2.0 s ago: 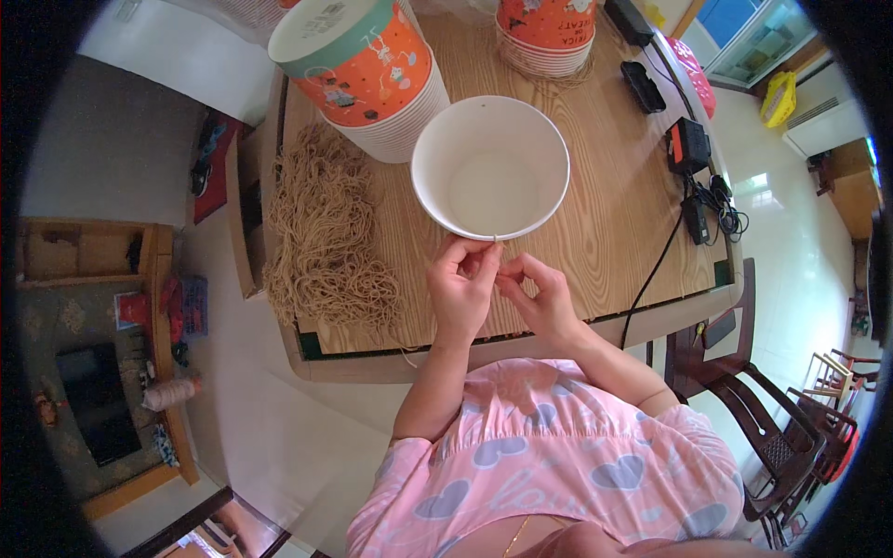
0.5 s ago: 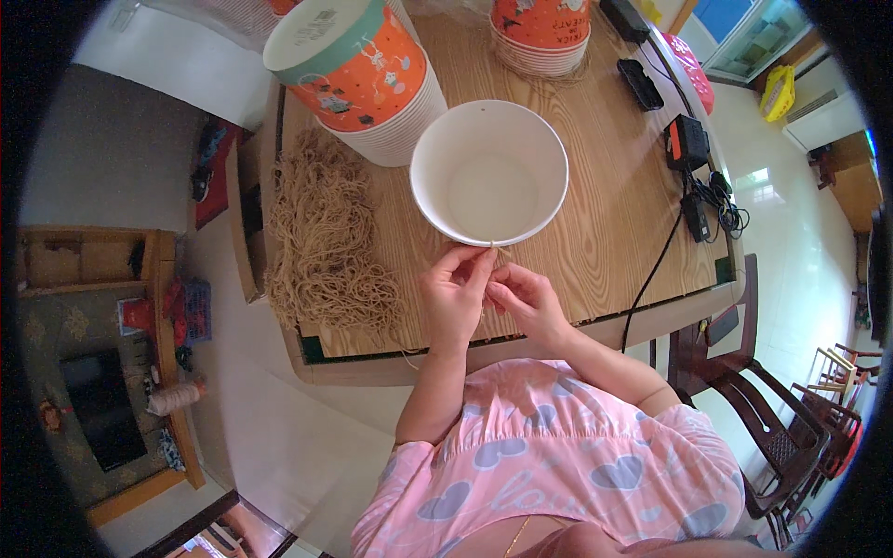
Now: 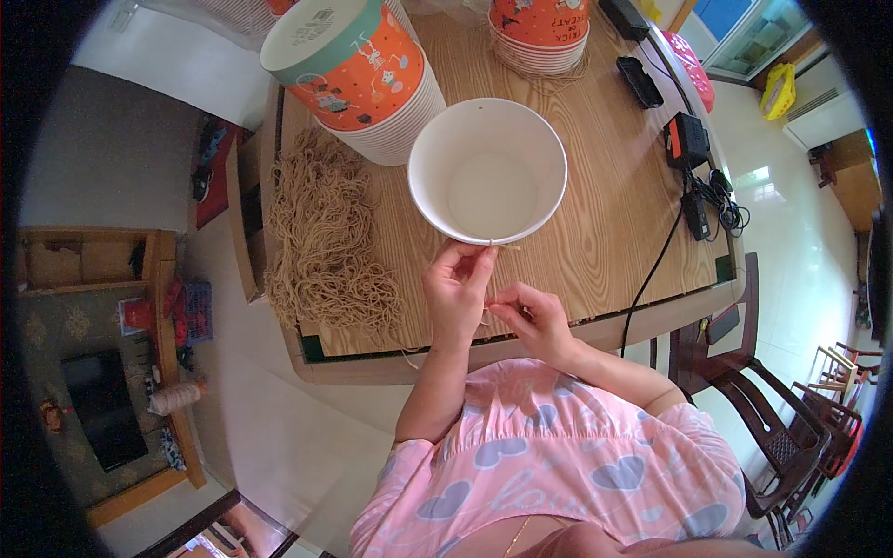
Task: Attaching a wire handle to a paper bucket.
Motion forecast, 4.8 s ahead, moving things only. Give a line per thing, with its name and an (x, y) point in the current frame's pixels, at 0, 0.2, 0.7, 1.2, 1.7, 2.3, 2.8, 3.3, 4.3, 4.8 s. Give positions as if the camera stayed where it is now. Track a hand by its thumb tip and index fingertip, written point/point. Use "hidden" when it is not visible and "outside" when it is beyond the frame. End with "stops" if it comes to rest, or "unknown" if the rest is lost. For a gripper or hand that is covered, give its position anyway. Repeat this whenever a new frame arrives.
tan twine handle string: (488, 279) (484, 286) (488, 300) (495, 279) stops
left hand: (488, 249)/(488, 249) (486, 248)/(486, 246) (488, 245)/(486, 244) (486, 245)/(483, 243) (474, 240)/(470, 238) stops
right hand: (494, 310)/(493, 305) (495, 316)/(495, 310) (525, 268)/(526, 253) (521, 238)/(522, 225) (517, 240)/(517, 233) stops

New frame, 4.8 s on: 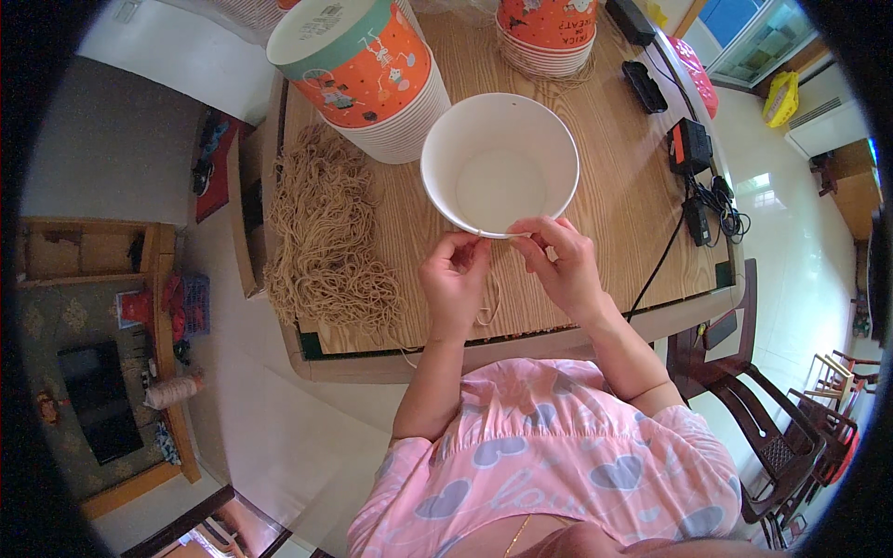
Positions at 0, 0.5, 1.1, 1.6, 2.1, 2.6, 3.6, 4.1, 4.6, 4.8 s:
white open paper bucket: (500, 165) (523, 172) (526, 172) (529, 169) (531, 170) (499, 216) (527, 305) (538, 277) (532, 249) (542, 232)
tan twine handle string: (495, 276) (510, 276) (536, 257) (529, 264) (520, 273) (580, 318) (571, 222) (750, 225) (741, 170) (622, 207)
left hand: (485, 240)/(479, 240) (484, 244)/(478, 241) (526, 257)/(520, 249) (527, 247)/(523, 245) (520, 250)/(518, 249) (455, 292)/(450, 294) (528, 226)/(532, 210) (471, 289)/(457, 240) (483, 300)/(433, 245) (515, 313)/(493, 261)
right hand: (519, 242)/(517, 234) (526, 277)/(531, 271) (520, 272)/(523, 266) (520, 288)/(523, 284) (518, 294)/(524, 291) (716, 358)/(704, 364) (693, 187)/(660, 166) (853, 180)/(847, 148) unknown

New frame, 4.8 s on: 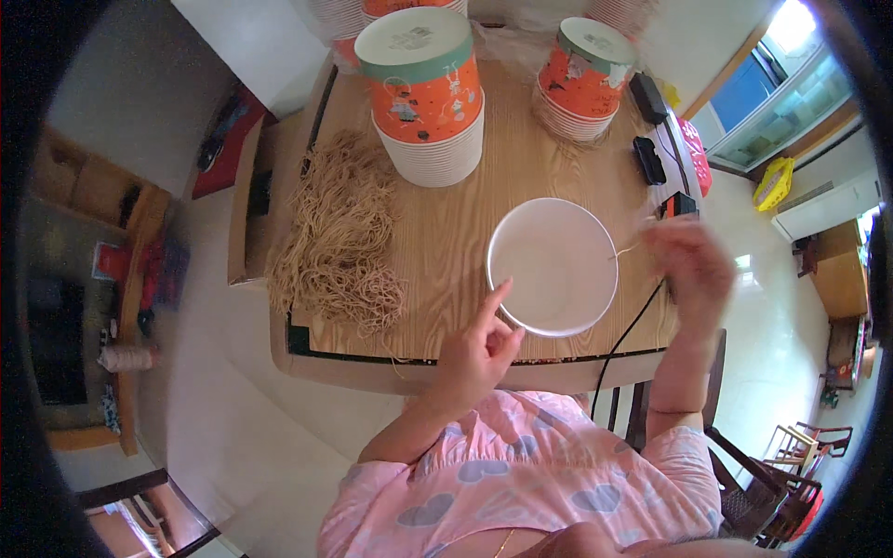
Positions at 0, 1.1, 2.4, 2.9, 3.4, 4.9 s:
white open paper bucket: (553, 266) (562, 297) (543, 311) (541, 311) (545, 301) (553, 295)
tan twine handle string: (628, 250) (584, 263) (586, 292) (579, 298) (567, 290) (544, 280)
left hand: (517, 334)/(506, 285) (508, 359)/(520, 331) (493, 378)/(505, 363) (490, 383)/(505, 365) (500, 379)/(504, 355) (529, 340)/(533, 328)
right hand: (661, 248)/(659, 228) (555, 299)/(561, 296) (557, 351)/(560, 345) (544, 357)/(548, 350) (548, 341)/(553, 333) (544, 345)/(548, 329)

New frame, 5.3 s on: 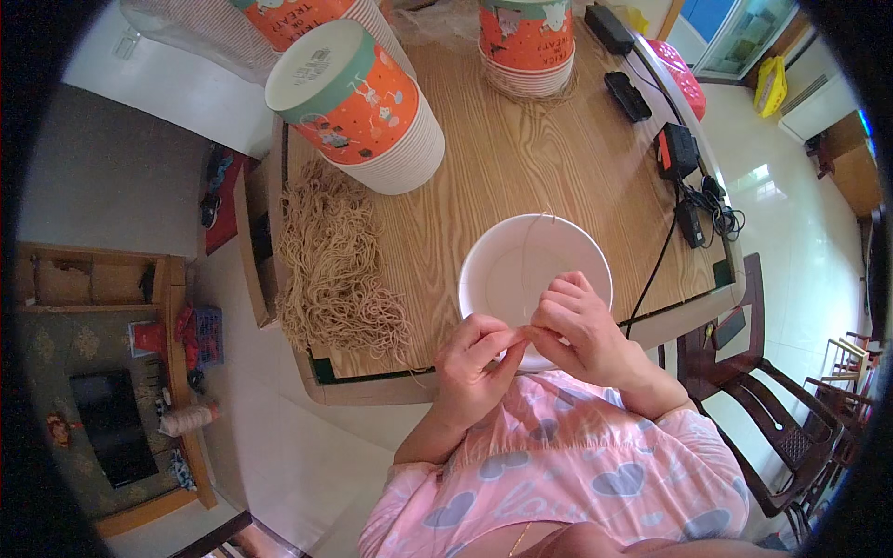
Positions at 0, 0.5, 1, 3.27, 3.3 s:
tan twine handle string: (523, 272) (529, 274) (551, 272) stops
left hand: (521, 338)/(519, 331) (507, 335)/(504, 325) (497, 373)/(502, 361) (506, 373)/(497, 360) (506, 374)/(498, 360)
right hand: (528, 339)/(541, 332) (522, 342)/(518, 324) (543, 349)/(538, 339) (527, 351)/(529, 340) (527, 351)/(529, 340)

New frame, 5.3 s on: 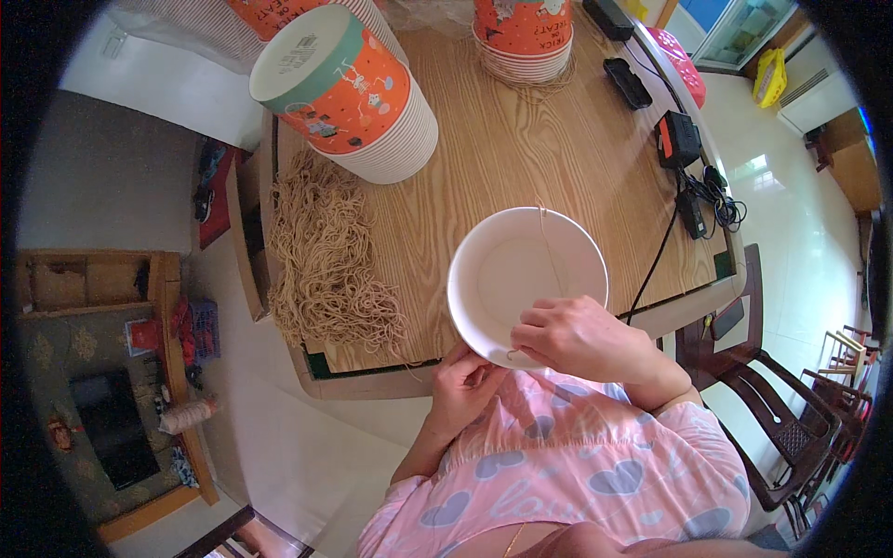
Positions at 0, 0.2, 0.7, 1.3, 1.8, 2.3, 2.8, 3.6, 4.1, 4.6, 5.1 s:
tan twine handle string: (555, 275) (555, 275) (550, 275) (551, 277) (541, 269) (502, 270) (519, 246) (515, 252) (528, 272) stops
left hand: (504, 366)/(498, 354) (503, 366)/(498, 353) (505, 367)/(497, 354) (507, 369)/(498, 354) (507, 370)/(501, 359) (464, 347)/(457, 342) (460, 352)/(454, 350) (465, 351)/(458, 348) (497, 372)/(498, 355) (495, 371)/(496, 357) (485, 365)/(475, 356)
right hand: (531, 354)/(532, 343) (530, 352)/(532, 342) (531, 358)/(526, 345) (523, 360)/(525, 348) (524, 366)/(517, 350) (561, 348)/(548, 332) (532, 302)/(527, 295) (511, 322)/(508, 314) (533, 358)/(527, 345) (533, 364)/(520, 351) (526, 363)/(523, 353)

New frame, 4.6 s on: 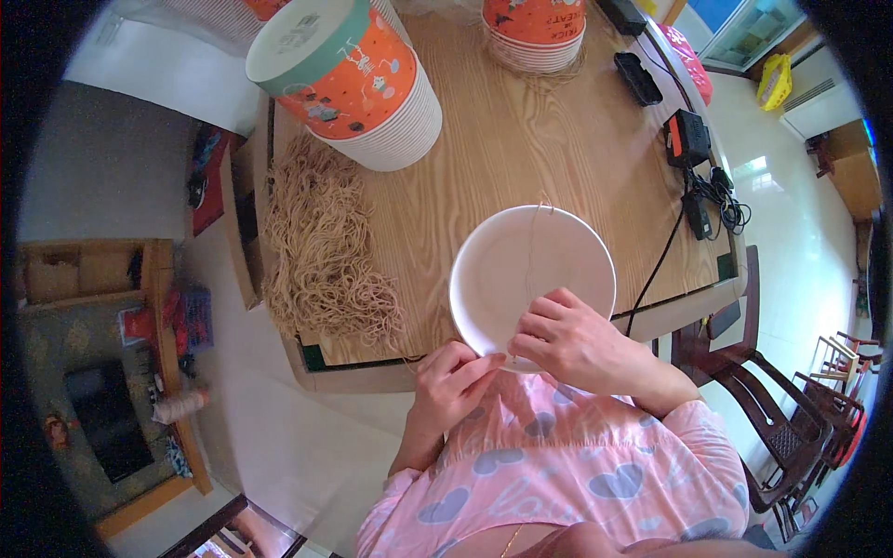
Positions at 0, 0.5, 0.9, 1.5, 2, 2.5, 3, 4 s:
white open paper bucket: (533, 286) (532, 284) (528, 285) (528, 283) (504, 247) (511, 237) (505, 221) (498, 214)
tan twine handle string: (527, 275) (530, 274) (525, 276) (523, 277) (505, 265) (531, 252) (486, 235) (504, 269)
left hand: (496, 368)/(498, 355) (486, 362)/(476, 353) (504, 371)/(502, 357) (505, 370)/(507, 358) (524, 360)/(524, 361) (527, 358)/(524, 354) (532, 355)/(529, 347) (487, 266)/(495, 261)
right hand: (536, 362)/(524, 349) (530, 362)/(526, 352) (523, 364)/(528, 354) (520, 364)/(526, 355) (545, 344)/(535, 321) (557, 328)/(563, 329) (525, 334)/(526, 317) (507, 314)/(496, 313)

